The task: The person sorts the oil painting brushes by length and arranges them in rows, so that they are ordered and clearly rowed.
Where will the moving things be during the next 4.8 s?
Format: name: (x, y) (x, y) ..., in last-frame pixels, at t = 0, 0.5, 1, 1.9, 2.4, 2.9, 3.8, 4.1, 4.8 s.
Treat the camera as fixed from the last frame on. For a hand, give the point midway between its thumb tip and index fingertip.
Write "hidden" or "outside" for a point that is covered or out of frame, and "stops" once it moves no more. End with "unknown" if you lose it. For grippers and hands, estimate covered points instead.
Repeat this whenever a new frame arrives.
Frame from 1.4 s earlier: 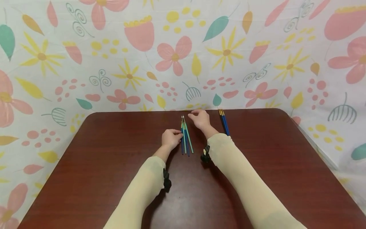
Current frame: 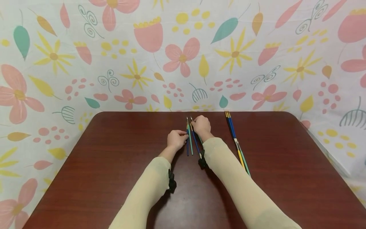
green paintbrush: (196, 138) (197, 138) (199, 126) (206, 130) (210, 130) (218, 131) (231, 134) (235, 137) (243, 145)
right hand: (198, 123) (200, 124) (201, 117) (205, 110) (212, 111) (220, 112) (234, 113) (238, 115) (246, 126)

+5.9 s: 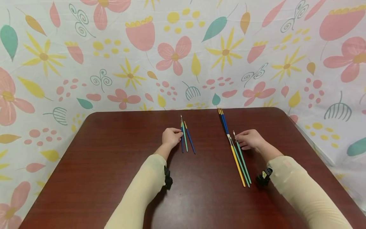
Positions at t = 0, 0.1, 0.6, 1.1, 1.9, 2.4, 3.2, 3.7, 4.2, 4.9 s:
right hand: (241, 137) (241, 138) (241, 140) (241, 139) (240, 133) (237, 128) (223, 121) (211, 119) (199, 121) (192, 123)

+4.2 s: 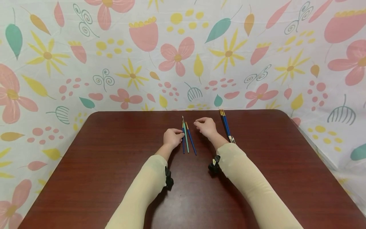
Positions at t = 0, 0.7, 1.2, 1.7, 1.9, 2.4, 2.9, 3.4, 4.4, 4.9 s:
short blue paintbrush: (191, 139) (191, 139) (193, 139) (196, 135) (196, 135) (197, 134) (199, 133) (201, 133) (216, 129) (223, 126)
right hand: (201, 122) (194, 124) (193, 128) (198, 131) (198, 130) (198, 125) (200, 122) (201, 121) (217, 121) (226, 117)

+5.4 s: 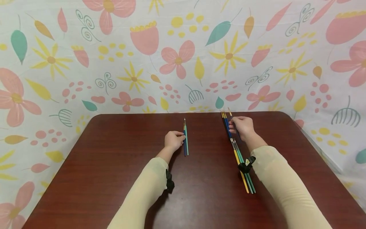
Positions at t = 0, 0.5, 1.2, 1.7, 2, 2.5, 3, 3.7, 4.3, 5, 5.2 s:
short blue paintbrush: (235, 125) (241, 123) (243, 123) (238, 123) (234, 124) (231, 127) stops
green paintbrush: (186, 137) (186, 137) (186, 137) (186, 137) (186, 137) (186, 137) (186, 137) (186, 137) (186, 137) (193, 134) (194, 134)
right hand: (239, 118) (246, 118) (248, 117) (244, 117) (239, 120) (238, 121) (238, 119) (223, 118) (195, 123) (193, 131) (197, 130)

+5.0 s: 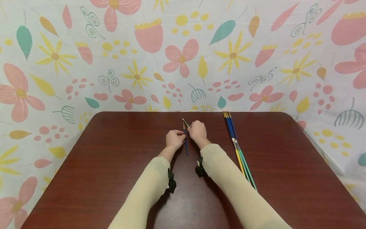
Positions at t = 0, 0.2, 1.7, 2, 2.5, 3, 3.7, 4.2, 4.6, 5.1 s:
green paintbrush: (194, 133) (196, 133) (244, 145) (249, 157) (251, 165) stops
short blue paintbrush: (185, 139) (185, 139) (186, 138) (185, 137) (186, 137) (186, 137) (187, 137) (186, 136) (184, 134) (194, 127)
left hand: (191, 134) (191, 134) (191, 133) (191, 133) (192, 133) (192, 133) (193, 136) (193, 135) (191, 132) (200, 124)
right hand: (195, 130) (199, 129) (247, 136) (251, 146) (251, 155) stops

